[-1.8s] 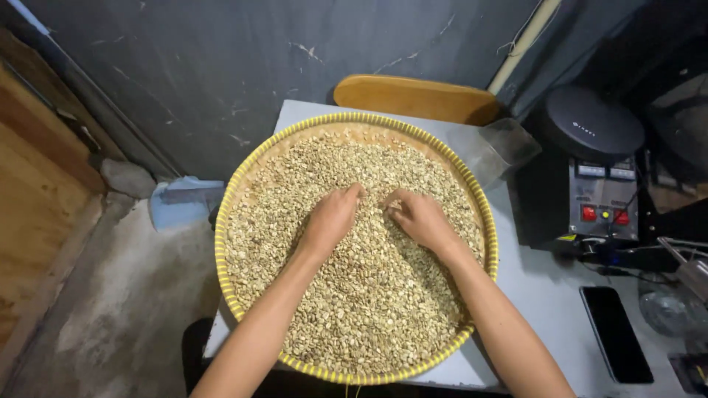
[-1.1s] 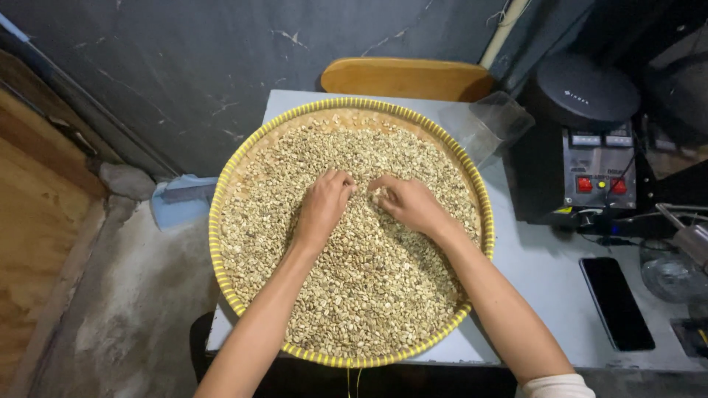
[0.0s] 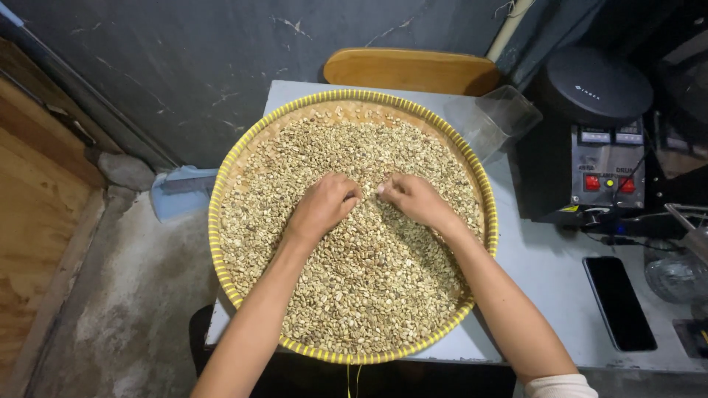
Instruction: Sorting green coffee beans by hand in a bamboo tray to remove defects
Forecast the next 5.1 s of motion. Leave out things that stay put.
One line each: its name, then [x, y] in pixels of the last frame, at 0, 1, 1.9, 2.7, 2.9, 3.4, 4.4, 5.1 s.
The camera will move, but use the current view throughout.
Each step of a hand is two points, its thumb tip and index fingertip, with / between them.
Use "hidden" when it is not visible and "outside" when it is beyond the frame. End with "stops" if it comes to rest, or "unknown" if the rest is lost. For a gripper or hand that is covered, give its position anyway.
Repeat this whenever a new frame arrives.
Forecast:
left hand: [354, 206]/[353, 204] [361, 200]/[363, 192] [358, 202]/[363, 197] [371, 215]/[371, 204] [360, 202]/[365, 196] [357, 200]/[362, 194] [364, 205]/[367, 198] [364, 206]/[367, 199]
right hand: [381, 196]/[384, 204] [393, 182]/[398, 195] [383, 210]/[380, 203] [390, 179]/[396, 194] [383, 204]/[383, 209] [390, 227]/[382, 221] [411, 173]/[404, 176] [456, 116]/[456, 135]

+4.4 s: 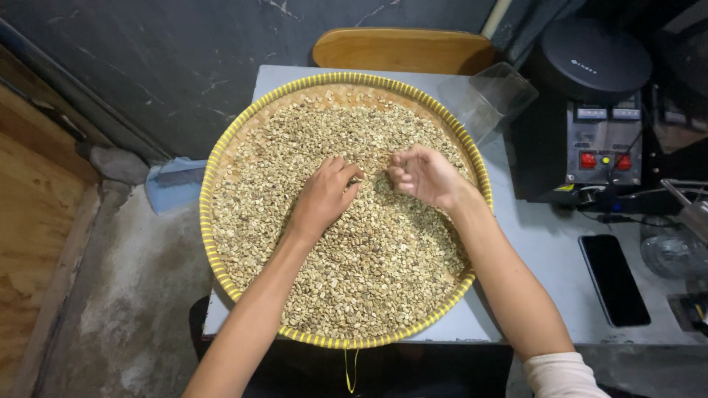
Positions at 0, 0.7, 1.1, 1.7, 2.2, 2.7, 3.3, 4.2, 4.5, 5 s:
clear plastic container: [493, 101] [493, 101] [493, 101] [493, 101] [498, 96] [494, 90] [486, 81] stops
right hand: [403, 157]/[397, 160] [448, 95]/[448, 115] [502, 28]/[515, 58] [501, 50]/[489, 54] [473, 98]/[482, 90] [474, 97]/[471, 86] [457, 100]/[463, 75] [396, 172]/[394, 165] [395, 180]/[391, 173] [386, 185]/[384, 182]

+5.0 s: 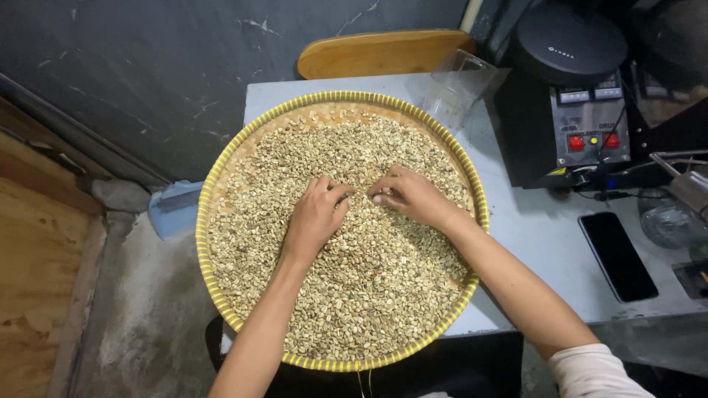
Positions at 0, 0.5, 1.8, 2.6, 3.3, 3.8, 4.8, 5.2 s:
right hand: [375, 200]/[373, 197] [383, 192]/[377, 188] [373, 186]/[369, 183] [371, 193]/[369, 187] [366, 177]/[372, 182] [363, 182]/[360, 178] [363, 196]/[359, 190] [379, 167]/[377, 169]

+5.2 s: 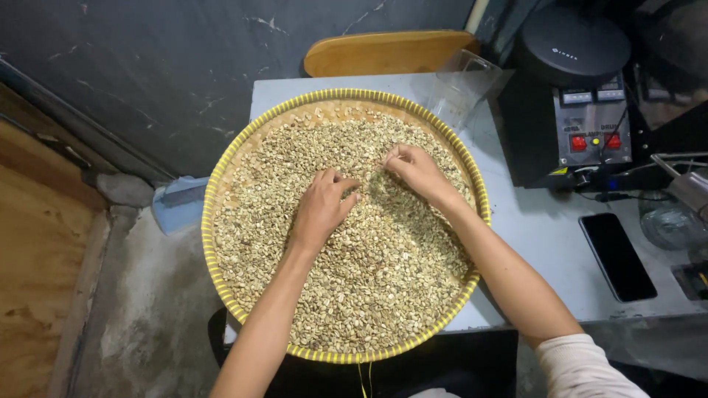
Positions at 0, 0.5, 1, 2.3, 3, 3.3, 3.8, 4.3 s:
left hand: [355, 201]/[357, 194] [357, 203]/[360, 199] [354, 201]/[356, 196] [348, 248]/[347, 230] [347, 232]/[351, 228] [348, 230]/[354, 226] stops
right hand: [384, 164]/[382, 166] [391, 160]/[397, 173] [390, 169]/[398, 182] [380, 196]/[383, 188] [376, 222]/[370, 215] [378, 218]/[374, 216] [375, 227]/[373, 221] [384, 203]/[383, 199]

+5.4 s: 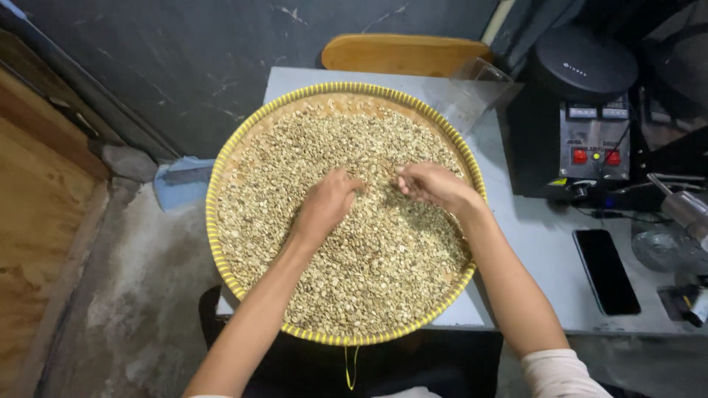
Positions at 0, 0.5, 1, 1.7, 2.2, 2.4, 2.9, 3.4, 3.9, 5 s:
small handful of green coffee beans: hidden hidden hidden hidden hidden [424, 175] [421, 166] [439, 167] hidden hidden
left hand: [350, 197]/[361, 198] [363, 203]/[365, 198] [360, 199]/[366, 201] [364, 202]/[366, 197] [365, 200]/[368, 194] [363, 198]/[365, 192] [362, 197]/[364, 192] [359, 197]/[360, 189] [362, 200]/[363, 193] [369, 198]/[368, 186]
right hand: [398, 168]/[399, 185] [390, 207]/[389, 196] [385, 214]/[380, 206] [393, 188]/[388, 190] [406, 170]/[410, 178] [421, 157]/[427, 167] [428, 151]/[399, 143] [427, 145]/[420, 134] [465, 97]/[468, 103] [507, 36]/[512, 20]

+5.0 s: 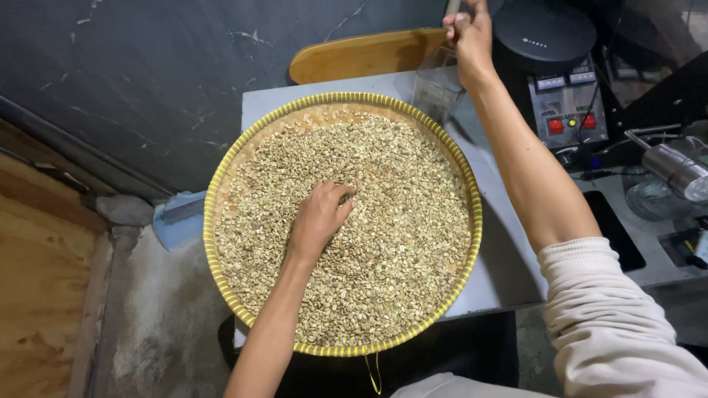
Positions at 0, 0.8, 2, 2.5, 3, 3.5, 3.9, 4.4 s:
right hand: [458, 19]/[460, 1] [388, 177]/[382, 172] [383, 196]/[378, 189] [397, 177]/[390, 177] [409, 165]/[399, 165] [402, 173]/[395, 162] [399, 178]/[389, 164] [405, 164]/[394, 162]

